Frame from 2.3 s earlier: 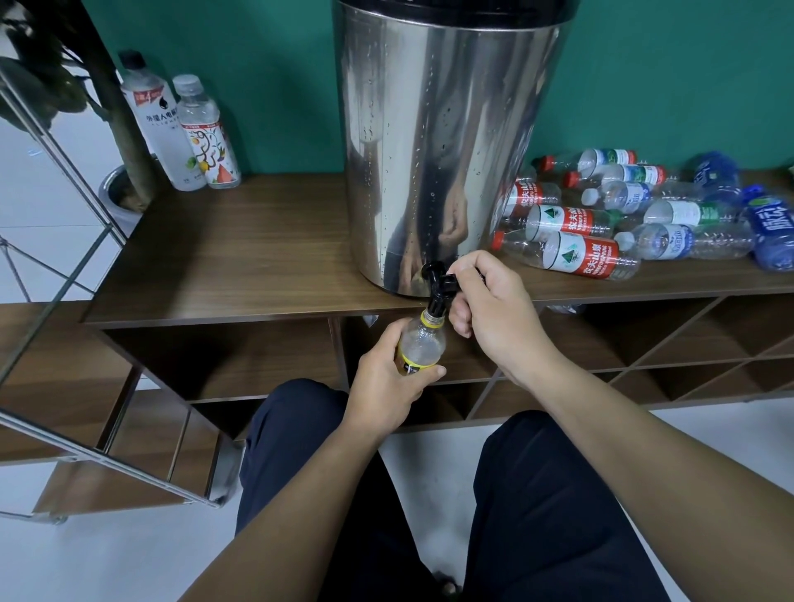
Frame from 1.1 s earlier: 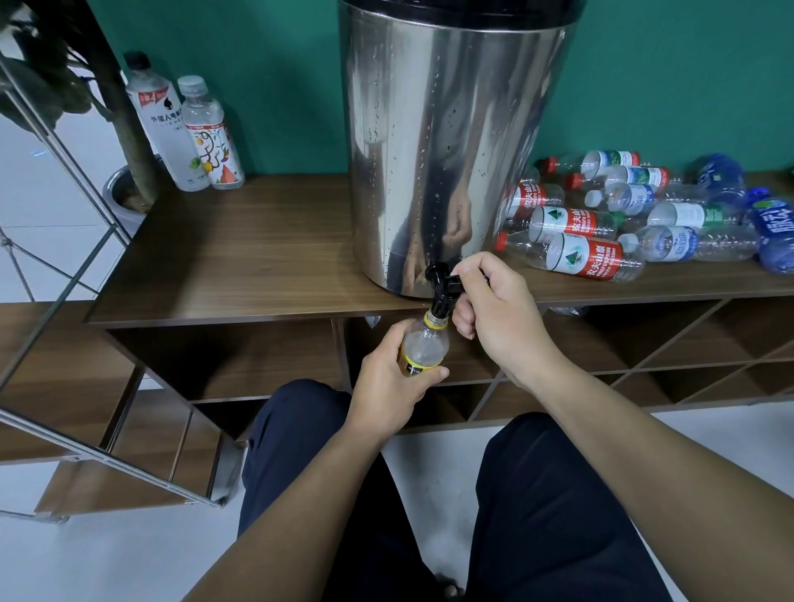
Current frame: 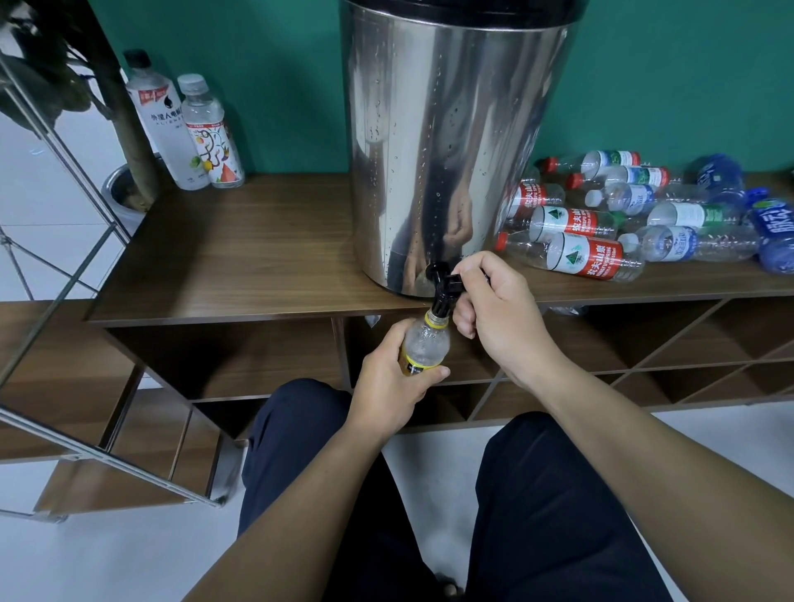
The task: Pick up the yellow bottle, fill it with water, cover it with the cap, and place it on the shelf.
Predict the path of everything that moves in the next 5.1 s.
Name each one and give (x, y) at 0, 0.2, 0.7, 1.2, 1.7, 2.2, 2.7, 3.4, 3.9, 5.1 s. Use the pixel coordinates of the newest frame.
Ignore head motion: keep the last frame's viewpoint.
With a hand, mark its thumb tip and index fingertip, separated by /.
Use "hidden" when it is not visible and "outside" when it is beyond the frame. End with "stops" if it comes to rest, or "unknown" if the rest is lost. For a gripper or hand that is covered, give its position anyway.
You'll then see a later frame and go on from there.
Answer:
yellow-label juice bottle: (424, 349) (424, 348) (424, 349) (425, 349) (426, 349) (427, 349) (428, 348) (435, 355) (441, 360) (429, 357)
yellow bottle cap: hidden hidden hidden hidden hidden hidden hidden (499, 283) (500, 287) (448, 286)
black dispenser tap lever: (455, 283) (456, 284) (455, 283) (455, 283) (455, 283) (455, 283) (442, 270) (447, 275) stops
left hand: (449, 368)/(431, 329) (449, 368)/(431, 328) (449, 368)/(431, 330) (447, 368)/(431, 329) (448, 367)/(432, 330) (450, 368)/(434, 329) (449, 367)/(433, 331) (454, 376)/(433, 341) (457, 385)/(440, 350) (460, 367)/(432, 304)
right hand: (470, 268)/(459, 283) (469, 269)/(458, 282) (468, 267)/(458, 282) (469, 266)/(459, 282) (469, 268)/(459, 284) (469, 269)/(458, 284) (448, 239)/(449, 260) (506, 291)/(502, 270) (503, 293)/(496, 279) (462, 279)/(423, 268)

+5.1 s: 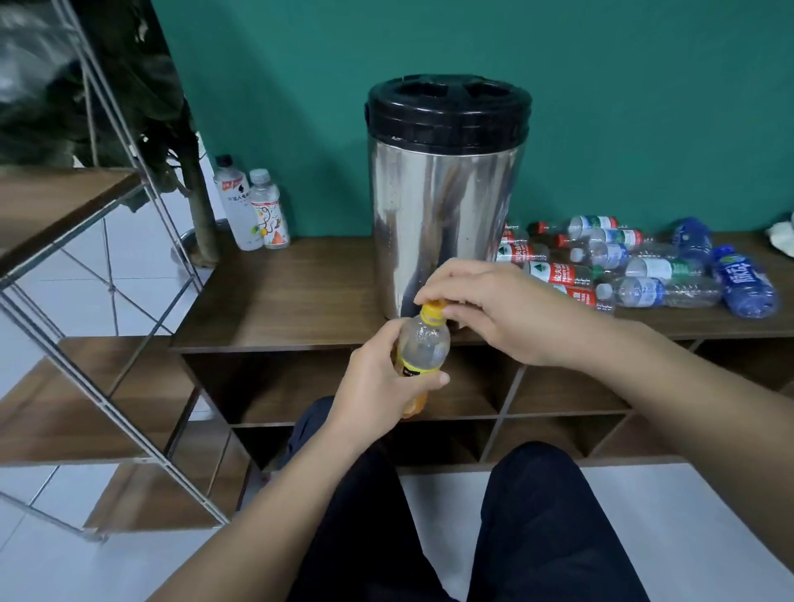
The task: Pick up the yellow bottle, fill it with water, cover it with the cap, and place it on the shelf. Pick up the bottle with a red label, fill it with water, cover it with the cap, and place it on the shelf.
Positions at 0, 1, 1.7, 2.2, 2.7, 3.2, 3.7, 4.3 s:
yellow-label juice bottle: (421, 360) (360, 325) (297, 290) (276, 274) (267, 267) stops
yellow bottle cap: (433, 312) (366, 265) (280, 231) (260, 216) (248, 210) (254, 220) stops
left hand: (449, 377)/(428, 330) (380, 336)/(370, 292) (316, 295)/(298, 257) (293, 273)/(276, 246) (284, 263)/(267, 240) (282, 279)/(238, 252) (426, 285)/(438, 288) (566, 289)/(563, 274)
right hand: (445, 309)/(419, 302) (369, 285)/(345, 246) (288, 236)/(271, 230) (242, 224)/(271, 218) (236, 215)/(270, 223) (265, 228)/(274, 217) (455, 270)/(451, 276) (609, 315)/(613, 297)

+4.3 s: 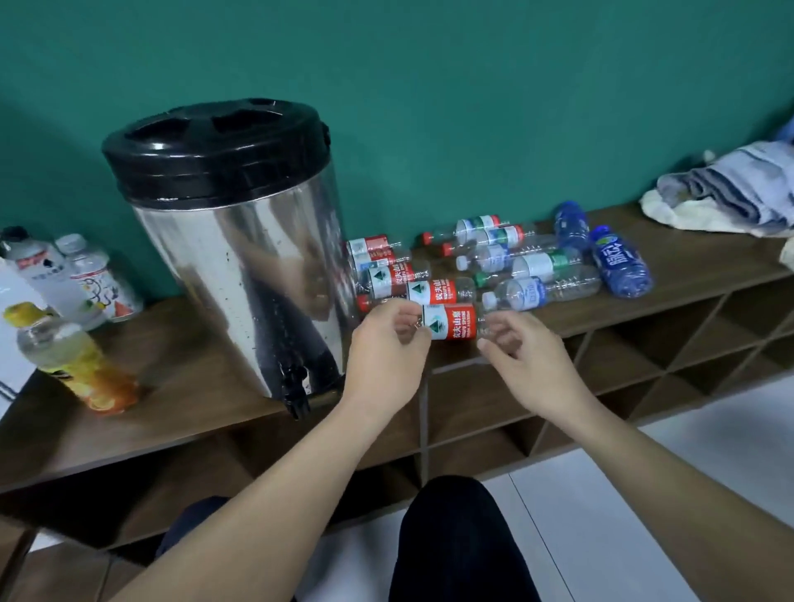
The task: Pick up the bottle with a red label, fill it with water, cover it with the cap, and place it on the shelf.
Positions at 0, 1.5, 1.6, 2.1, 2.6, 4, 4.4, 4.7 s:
red-label water bottle: (444, 323) (392, 329) (387, 347) (345, 383) (318, 411) (315, 484) (304, 474) (301, 468)
red bottle cap: hidden (345, 243) (364, 240) (374, 283) (363, 306) (376, 359) hidden hidden
left hand: (425, 323)/(420, 306) (419, 322)/(376, 293) (415, 328)/(380, 300) (396, 375)/(353, 325) (373, 402)/(338, 353) (346, 493)/(330, 456) (337, 477)/(313, 444) (334, 470)/(312, 437)
right hand: (480, 340)/(484, 317) (416, 346)/(423, 297) (413, 303)/(415, 273) (345, 265)/(391, 285) (337, 279)/(387, 304) (376, 360)/(375, 340) (290, 343)/(304, 376) (253, 364)/(279, 389)

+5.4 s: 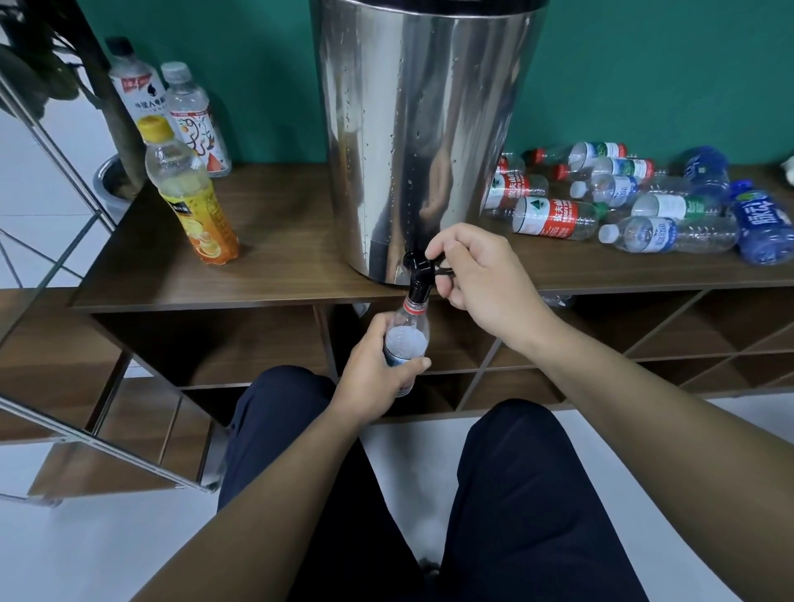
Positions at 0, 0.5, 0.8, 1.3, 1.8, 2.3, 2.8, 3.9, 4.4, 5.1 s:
right hand: (456, 245)/(433, 262) (434, 254)/(430, 270) stops

